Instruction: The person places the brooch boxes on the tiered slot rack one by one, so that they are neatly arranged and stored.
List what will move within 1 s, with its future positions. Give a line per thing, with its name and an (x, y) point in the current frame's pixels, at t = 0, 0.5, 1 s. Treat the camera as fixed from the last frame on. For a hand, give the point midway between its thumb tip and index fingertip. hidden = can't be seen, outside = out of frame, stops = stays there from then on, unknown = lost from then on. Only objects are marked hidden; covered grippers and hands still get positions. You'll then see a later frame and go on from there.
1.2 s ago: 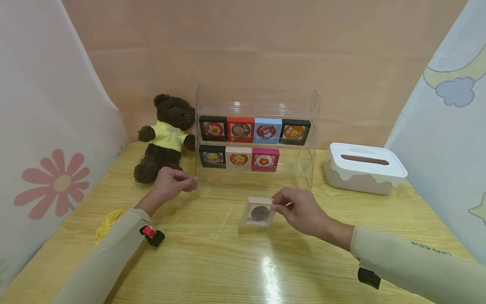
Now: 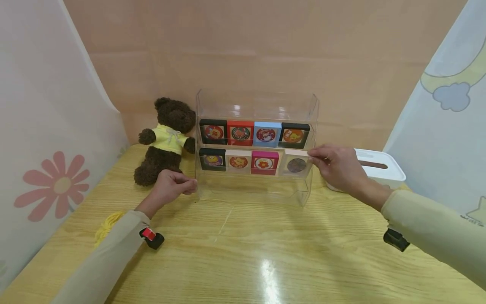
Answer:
pale pink brooch box with dark round brooch: (295, 163) (301, 147) (296, 146)
right hand: (315, 157) (322, 141) (315, 141)

